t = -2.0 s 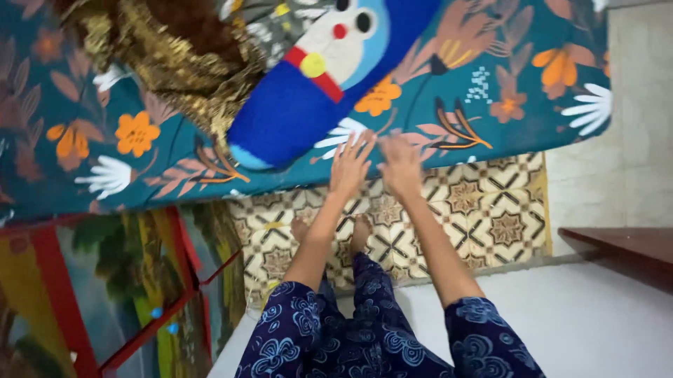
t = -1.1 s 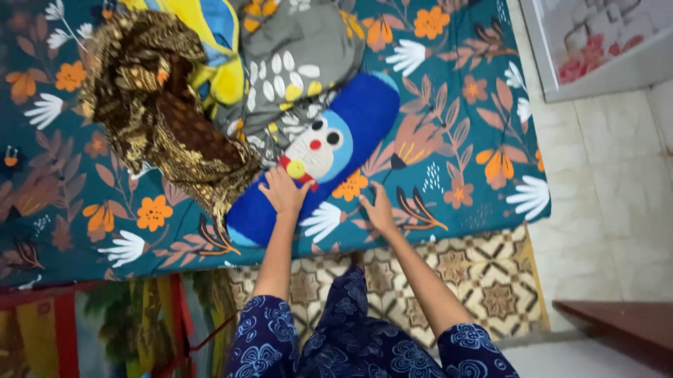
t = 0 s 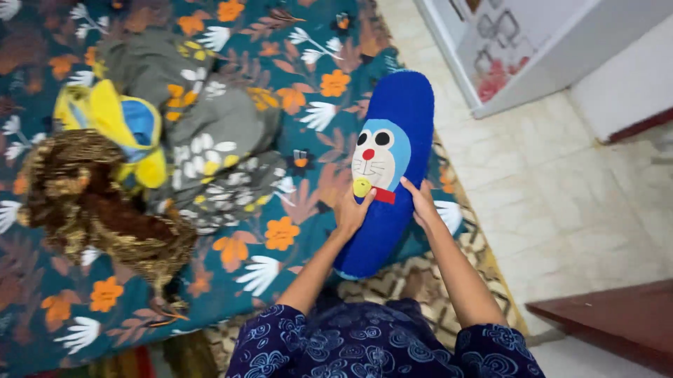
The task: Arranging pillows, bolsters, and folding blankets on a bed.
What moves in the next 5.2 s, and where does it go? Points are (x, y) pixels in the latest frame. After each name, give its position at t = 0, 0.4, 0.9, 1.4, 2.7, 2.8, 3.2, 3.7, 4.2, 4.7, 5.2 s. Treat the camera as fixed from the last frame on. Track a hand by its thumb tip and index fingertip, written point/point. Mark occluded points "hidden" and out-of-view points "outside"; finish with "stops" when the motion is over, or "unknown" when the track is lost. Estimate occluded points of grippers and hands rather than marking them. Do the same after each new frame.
blue Doraemon bolster: (387, 170) (483, 172) (511, 126) (515, 88) outside outside outside outside outside outside outside
left hand: (375, 191)/(363, 183) (477, 209)/(461, 197) (485, 140)/(473, 134) (500, 90)/(485, 96) outside outside outside outside outside outside outside/(281, 7)
right hand: (402, 179)/(404, 169) (512, 176)/(513, 162) (554, 128)/(552, 113) (563, 63)/(554, 54) outside outside outside outside outside outside outside

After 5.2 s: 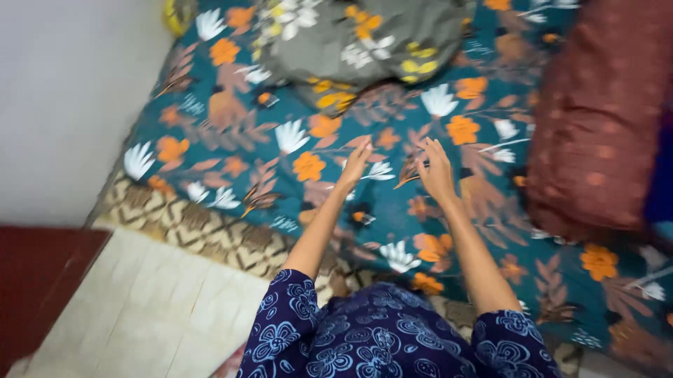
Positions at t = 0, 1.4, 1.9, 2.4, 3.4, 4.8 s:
gray leaf-patterned sheet: (363, 44) (363, 44) (363, 44) (347, 42) (320, 75) (292, 98)
left hand: (370, 146)/(370, 135) (234, 94)/(239, 93) (266, 80)/(265, 76) (281, 75)/(274, 71) (253, 100)/(257, 103) (239, 44)/(241, 23)
right hand: (418, 160)/(419, 143) (279, 100)/(275, 80) (284, 96)/(292, 65) (296, 87)/(311, 66) (343, 152)/(340, 145) (289, 60)/(313, 41)

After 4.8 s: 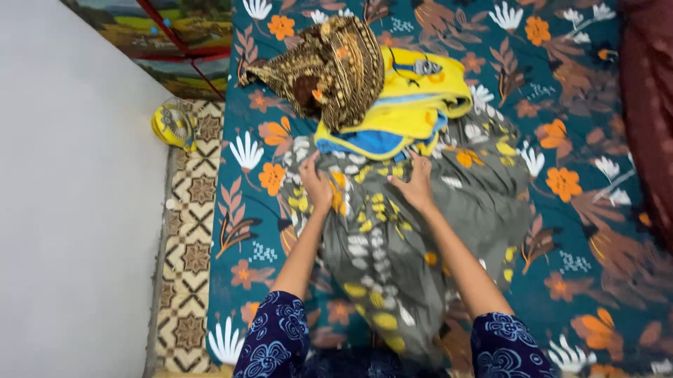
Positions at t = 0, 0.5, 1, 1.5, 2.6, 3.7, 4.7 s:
gray leaf-patterned sheet: (410, 220) (404, 200) (404, 200) (404, 200) (404, 200) (403, 206) (392, 210)
yellow and blue Minion blanket: (405, 105) (412, 87) (418, 108) (555, 151) (579, 233) stops
brown batik cloth: (326, 73) (338, 63) (353, 80) (518, 81) (600, 175) stops
left hand: (319, 174)/(317, 152) (354, 120)/(338, 101) (386, 126)/(376, 109) (520, 149)/(503, 126) (439, 228)/(434, 202) (380, 252)/(388, 246) (327, 284)/(324, 272)
right hand: (389, 178)/(413, 150) (391, 129)/(410, 82) (426, 116)/(437, 109) (640, 163)/(672, 157) (478, 246)/(486, 207) (455, 275)/(451, 257) (440, 313)/(440, 278)

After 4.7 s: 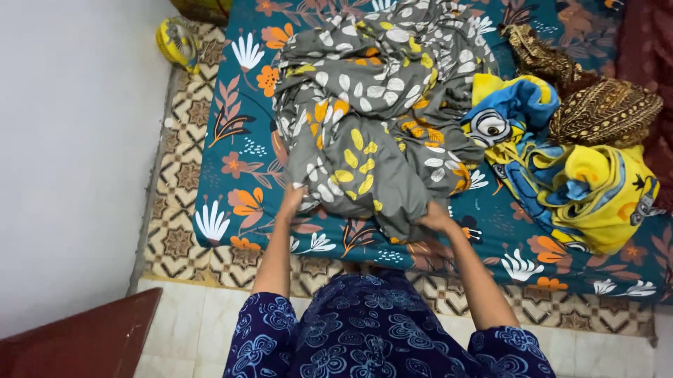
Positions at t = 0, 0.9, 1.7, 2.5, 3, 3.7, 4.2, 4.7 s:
gray leaf-patterned sheet: (379, 121) (375, 118) (368, 122) (284, 70) (304, 111) (272, 104) (244, 98) (248, 77)
left hand: (307, 186)/(305, 177) (350, 138)/(339, 122) (322, 123)/(300, 133) (181, 14)/(203, 14) (232, 126)/(233, 132) (221, 155)/(211, 155) (120, 84)/(115, 85) (142, 20)/(139, 18)
right hand: (410, 223)/(416, 194) (440, 194)/(457, 181) (417, 202)/(409, 204) (381, 145)/(377, 141) (388, 217)/(383, 207) (305, 216)/(332, 209) (251, 173)/(262, 159) (253, 150)/(287, 138)

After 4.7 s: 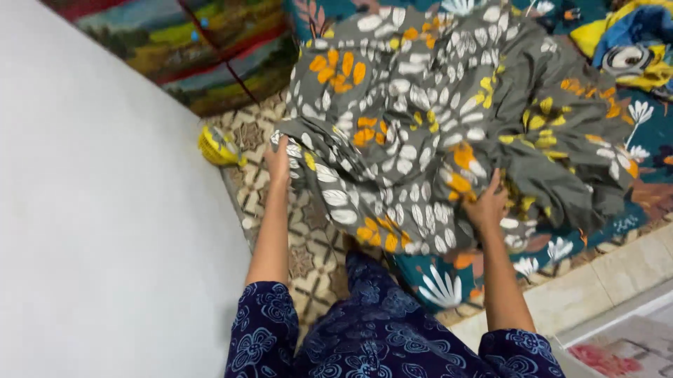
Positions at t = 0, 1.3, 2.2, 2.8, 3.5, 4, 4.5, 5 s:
gray leaf-patterned sheet: (447, 131) (448, 80) (426, 102) (408, 98) (297, 119) (303, 117) (351, 116) (401, 146)
left hand: (283, 136)/(271, 136) (347, 73)/(342, 37) (353, 112)/(368, 106) (322, 2)/outside outside outside outside (445, 37)/(455, 7)
right hand: (461, 197)/(500, 168) (444, 133)/(484, 136) (439, 183)/(447, 192) (440, 242)/(456, 250) outside unknown

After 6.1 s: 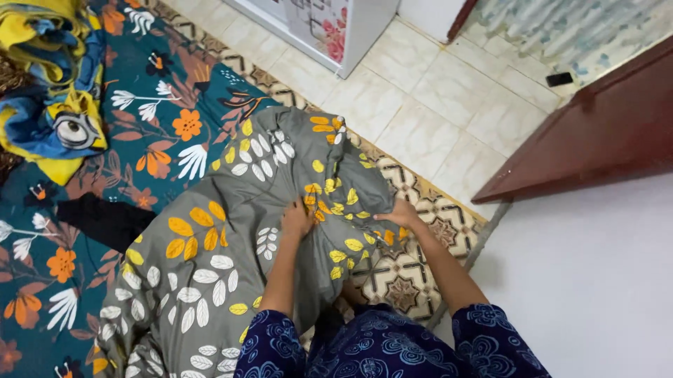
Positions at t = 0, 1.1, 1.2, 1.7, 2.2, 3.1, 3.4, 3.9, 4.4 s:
gray leaf-patterned sheet: (252, 236) (268, 246) (266, 242) (264, 256) (265, 267) (223, 287) (211, 316) (201, 323) (189, 366)
left hand: (317, 207)/(296, 192) (301, 221)/(286, 203) (293, 222)/(278, 203) (232, 224)/(211, 208) (205, 240)/(174, 240) (159, 338)/(117, 356) outside outside outside
right hand: (374, 219)/(384, 199) (401, 223)/(409, 199) (392, 225)/(401, 201) (348, 179)/(364, 153) (355, 154)/(362, 141) (237, 190)/(221, 175) (189, 273)/(168, 264) outside outside

